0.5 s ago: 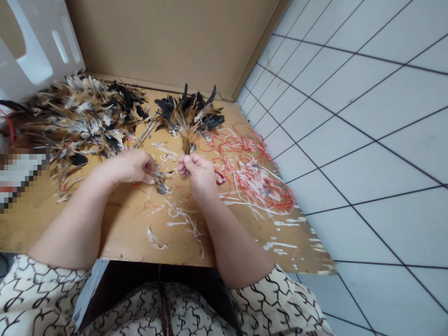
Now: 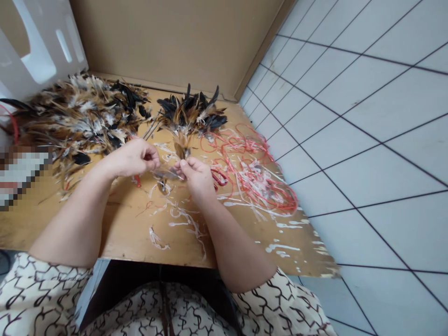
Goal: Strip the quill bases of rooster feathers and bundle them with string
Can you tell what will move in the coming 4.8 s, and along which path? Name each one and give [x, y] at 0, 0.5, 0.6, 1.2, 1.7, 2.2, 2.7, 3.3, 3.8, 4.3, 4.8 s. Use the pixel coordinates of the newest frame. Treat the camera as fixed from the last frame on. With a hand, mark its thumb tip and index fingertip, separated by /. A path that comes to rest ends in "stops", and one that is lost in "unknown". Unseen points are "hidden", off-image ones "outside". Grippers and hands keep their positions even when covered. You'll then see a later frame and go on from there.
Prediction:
small bunch of brown rooster feathers: [183, 149] [177, 153] [175, 154] [165, 160] [193, 146] [189, 146] [191, 145] [187, 148] [199, 145] [199, 144] [188, 148]
brown feather with grey downy base: [165, 188] [165, 188] [165, 188] [165, 188] [162, 181] [164, 167] [169, 145] [184, 152] hidden hidden hidden
small brown feather with black base: hidden hidden hidden hidden [173, 172] [173, 172] [173, 172] [174, 171] [174, 170] [177, 153] [183, 154]
left hand: [155, 165]/[154, 171] [154, 157]/[153, 161] [154, 157]/[154, 161] [159, 151]/[155, 157] [153, 171]/[157, 173] [157, 165]/[158, 167] [172, 152]/[167, 148] [189, 158]/[182, 154] [171, 167]/[174, 165] [175, 158]/[173, 156] [186, 157]/[180, 157]
right hand: [177, 159]/[175, 166] [173, 163]/[175, 173] [172, 163]/[175, 174] [168, 171]/[171, 181] [185, 156]/[188, 162] [180, 157]/[181, 164] [181, 156]/[181, 164] [174, 157]/[176, 166] [191, 153]/[192, 160] [190, 154]/[190, 161] [179, 157]/[179, 167]

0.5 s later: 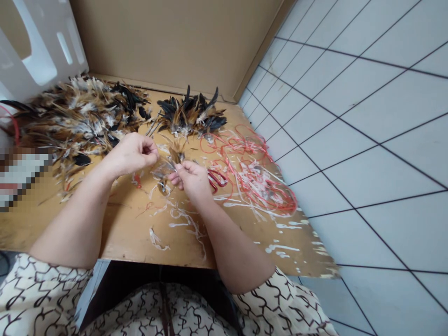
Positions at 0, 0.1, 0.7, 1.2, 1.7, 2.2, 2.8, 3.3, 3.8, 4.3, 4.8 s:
small bunch of brown rooster feathers: [177, 154] [176, 155] [166, 161] [193, 147] [189, 147] [191, 146] [187, 149] [199, 146] [199, 145] [188, 149] [187, 149]
brown feather with grey downy base: [165, 189] [165, 189] [165, 189] [162, 182] [165, 168] [169, 146] [184, 154] hidden hidden hidden hidden
small brown feather with black base: hidden hidden hidden [174, 173] [174, 173] [174, 173] [174, 172] [174, 170] [177, 154] [183, 155] hidden
left hand: [154, 158]/[153, 162] [154, 158]/[155, 162] [159, 153]/[156, 158] [154, 172]/[158, 174] [157, 166]/[158, 168] [172, 153]/[167, 149] [189, 159]/[182, 156] [171, 168]/[174, 166] [175, 159]/[173, 157] [187, 158]/[180, 158] [187, 158]/[181, 158]
right hand: [173, 164]/[175, 173] [172, 164]/[175, 175] [168, 172]/[172, 182] [185, 157]/[188, 163] [180, 158]/[182, 165] [181, 157]/[181, 165] [174, 158]/[176, 167] [191, 154]/[192, 161] [190, 155]/[191, 162] [179, 158]/[179, 168] [179, 157]/[179, 170]

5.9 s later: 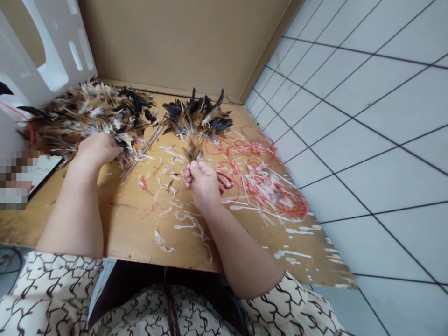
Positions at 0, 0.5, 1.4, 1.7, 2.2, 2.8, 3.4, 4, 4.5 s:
tan feather with white base: hidden hidden [187, 154] [186, 157] [177, 172] [177, 172] [180, 176] [192, 156] [193, 155]
left hand: [126, 152]/[113, 153] [118, 154]/[115, 153] [197, 164]/[185, 165] [192, 149]/[182, 159] [173, 156]/[170, 148] [171, 149]/[167, 151] [172, 182]/[174, 184] [192, 162]/[187, 164] [191, 163]/[189, 165]

